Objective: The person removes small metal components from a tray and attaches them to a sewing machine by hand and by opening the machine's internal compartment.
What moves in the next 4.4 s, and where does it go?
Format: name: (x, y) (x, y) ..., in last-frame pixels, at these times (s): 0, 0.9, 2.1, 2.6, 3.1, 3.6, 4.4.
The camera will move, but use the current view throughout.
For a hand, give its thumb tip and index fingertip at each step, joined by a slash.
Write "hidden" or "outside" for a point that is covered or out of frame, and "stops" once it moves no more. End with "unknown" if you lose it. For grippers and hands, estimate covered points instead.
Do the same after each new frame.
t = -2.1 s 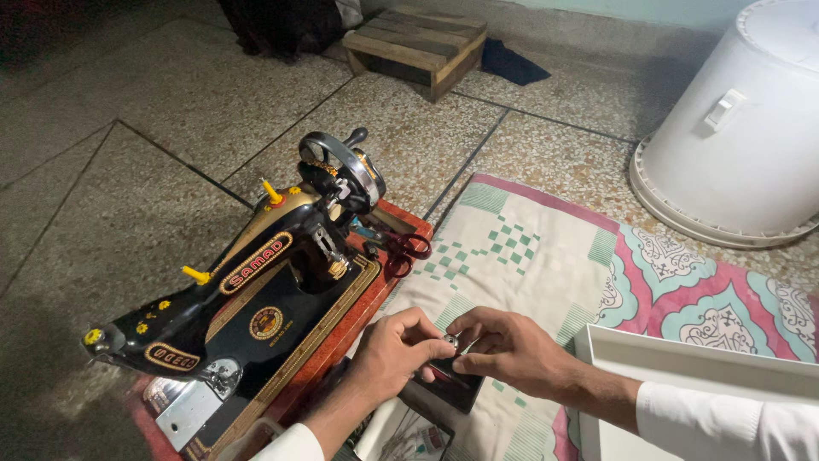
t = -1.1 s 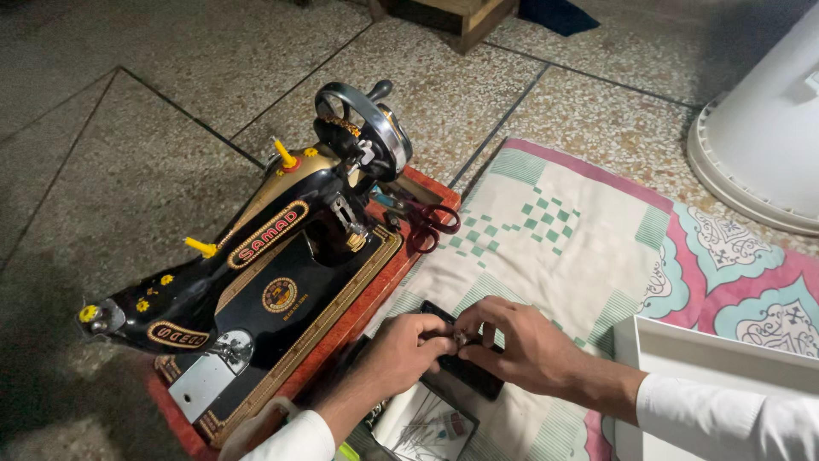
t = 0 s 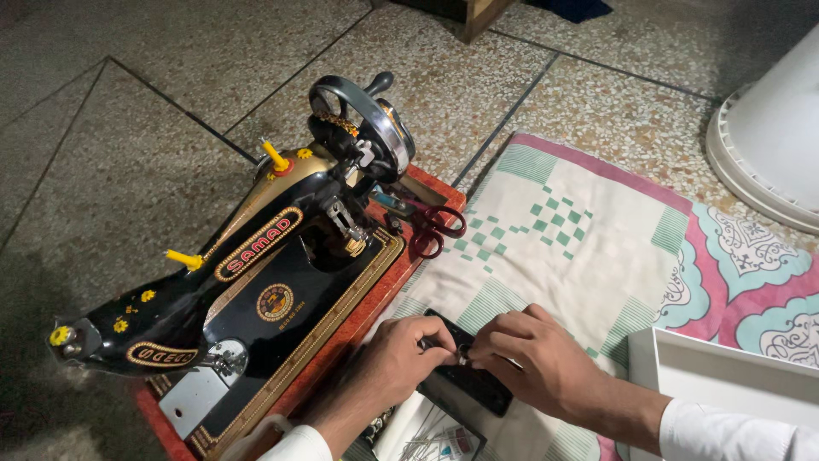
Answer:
left hand: (450, 358)/(445, 352) (437, 340)/(434, 336) (434, 352)/(441, 344) (441, 345)/(443, 337) (475, 367)/(477, 359) (587, 415)/(585, 403) outside
right hand: (481, 366)/(475, 358) (475, 371)/(467, 359) (469, 367)/(458, 355) (480, 387)/(468, 373) (524, 420)/(518, 406) outside outside

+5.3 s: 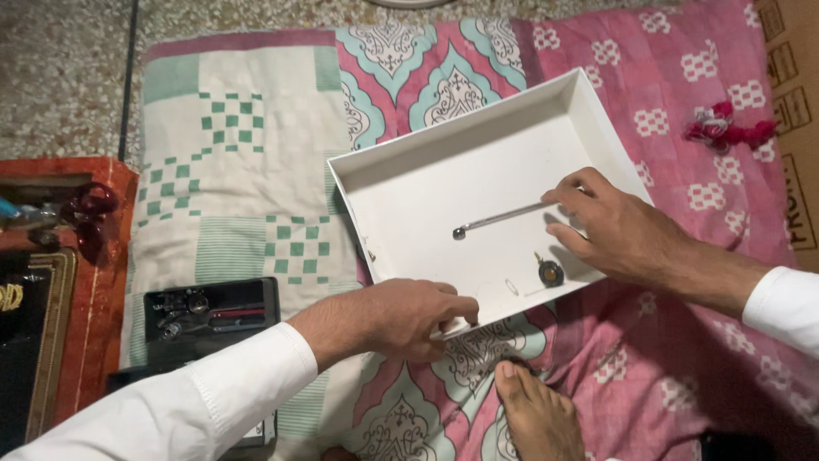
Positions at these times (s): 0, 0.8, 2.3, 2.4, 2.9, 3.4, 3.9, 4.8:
round metal bobbin case: hidden hidden (387, 246) (363, 244) (188, 258) (144, 276) (132, 312) hidden
left hand: (438, 356)/(470, 326) (431, 242)/(442, 240) (395, 244)/(394, 232) (373, 240)/(369, 230) (240, 236)/(241, 223) (193, 263)/(200, 250) (195, 276)/(208, 275) (163, 268)/(176, 272)
right hand: (553, 235)/(551, 199) (582, 199)/(575, 193) (411, 260)/(386, 228) (387, 261)/(357, 241) (252, 272)/(229, 241) (202, 273)/(199, 247) (217, 291)/(198, 277) (240, 281)/(220, 268)

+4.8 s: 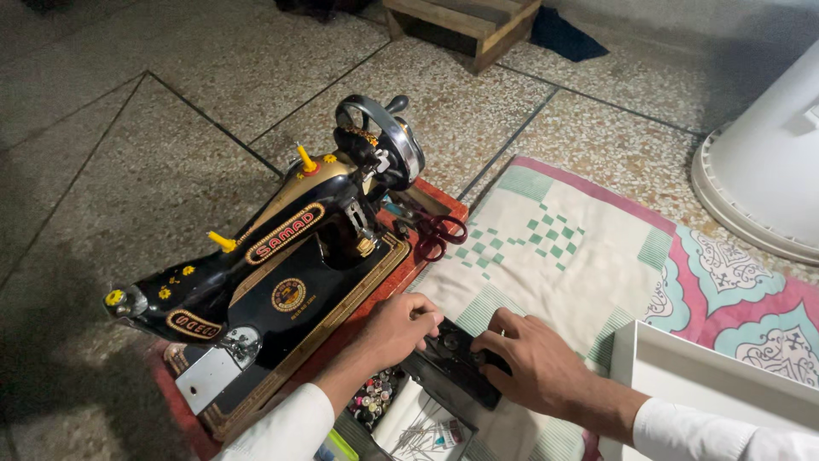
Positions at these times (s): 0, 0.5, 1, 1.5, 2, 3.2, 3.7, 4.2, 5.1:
left hand: (439, 317)/(438, 324) (433, 317)/(434, 323) (432, 318)/(430, 326) (442, 327)/(442, 333) (500, 351)/(493, 352) outside outside outside outside
right hand: (486, 372)/(476, 349) (478, 363)/(465, 342) (473, 360)/(464, 348) (477, 364)/(469, 342) (538, 401)/(544, 390) outside outside outside outside

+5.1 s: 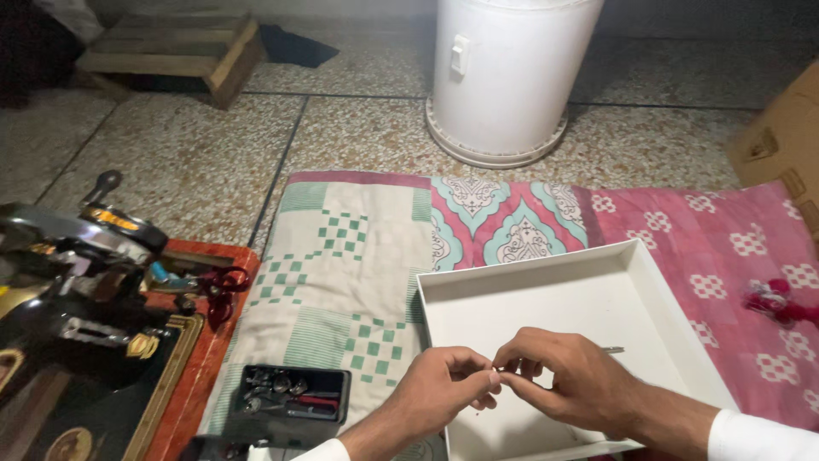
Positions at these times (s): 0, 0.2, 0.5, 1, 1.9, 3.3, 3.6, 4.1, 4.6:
tiny silver metal clamp: (495, 371) (482, 358) (453, 349) (396, 345) (307, 335) hidden hidden hidden hidden
left hand: (496, 375)/(498, 381) (476, 357)/(484, 366) (449, 350)/(454, 357) (399, 352)/(399, 348) (303, 337)/(317, 340) (281, 345)/(286, 338) (284, 345)/(289, 342) (268, 340)/(275, 341) (266, 346)/(273, 346)
right hand: (506, 382)/(503, 368) (496, 366)/(481, 350) (468, 361)/(463, 346) (417, 347)/(398, 337) (318, 339)/(303, 332) (318, 349)/(311, 346) (322, 349)/(313, 349) (320, 352)/(302, 348) (304, 353)/(292, 348)

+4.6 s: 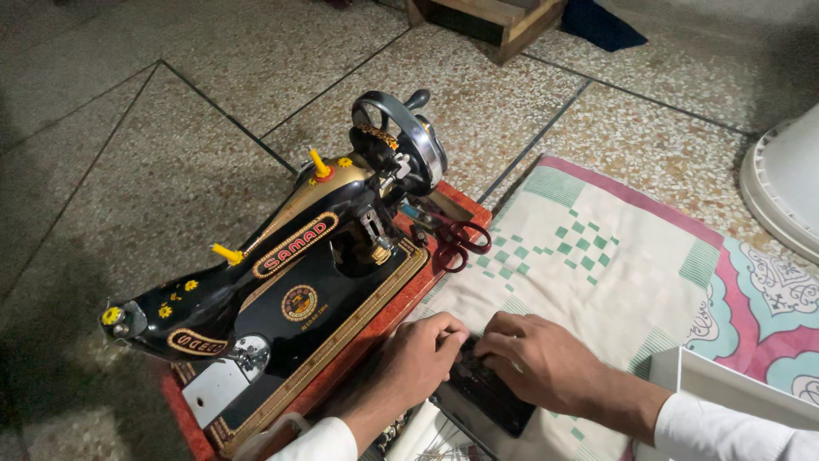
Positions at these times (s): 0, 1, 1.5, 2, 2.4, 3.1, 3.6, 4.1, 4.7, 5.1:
left hand: (461, 338)/(464, 339) (537, 381)/(530, 386) (558, 404)/(546, 408) (646, 443)/(633, 437) (676, 458)/(665, 455) (679, 460)/(665, 458) outside outside outside outside
right hand: (493, 368)/(483, 354) (633, 434)/(627, 431) outside outside outside outside outside outside outside outside

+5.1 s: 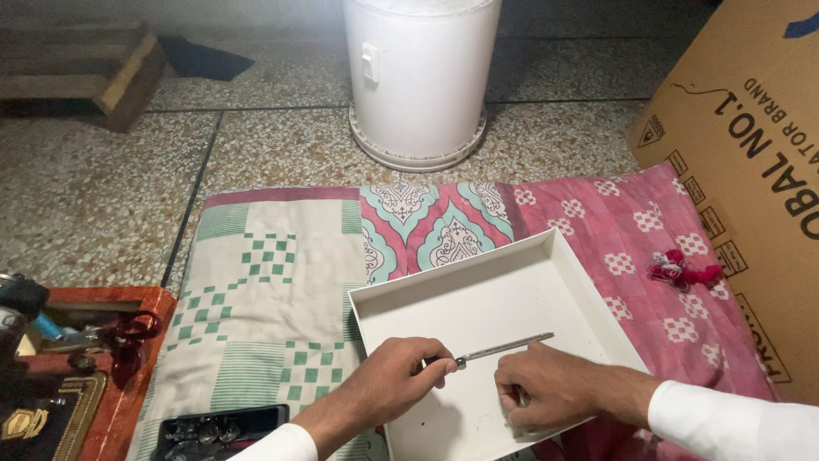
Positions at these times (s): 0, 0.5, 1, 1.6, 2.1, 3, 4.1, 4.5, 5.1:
safety pin: hidden (448, 369) (382, 378) (304, 381) (256, 426) hidden hidden hidden hidden
left hand: (452, 365)/(451, 373) (440, 373)/(440, 369) (366, 391)/(363, 389) (277, 393)/(285, 399) (221, 455)/(226, 453) outside (286, 406)/(285, 409) (397, 338)/(398, 344) (446, 336)/(449, 339)
right hand: (520, 417)/(526, 408) (455, 375)/(462, 373) (382, 383)/(387, 385) (295, 387)/(310, 386) (245, 435)/(259, 426) outside (302, 405)/(322, 393) (460, 311)/(478, 319) (528, 342)/(524, 330)

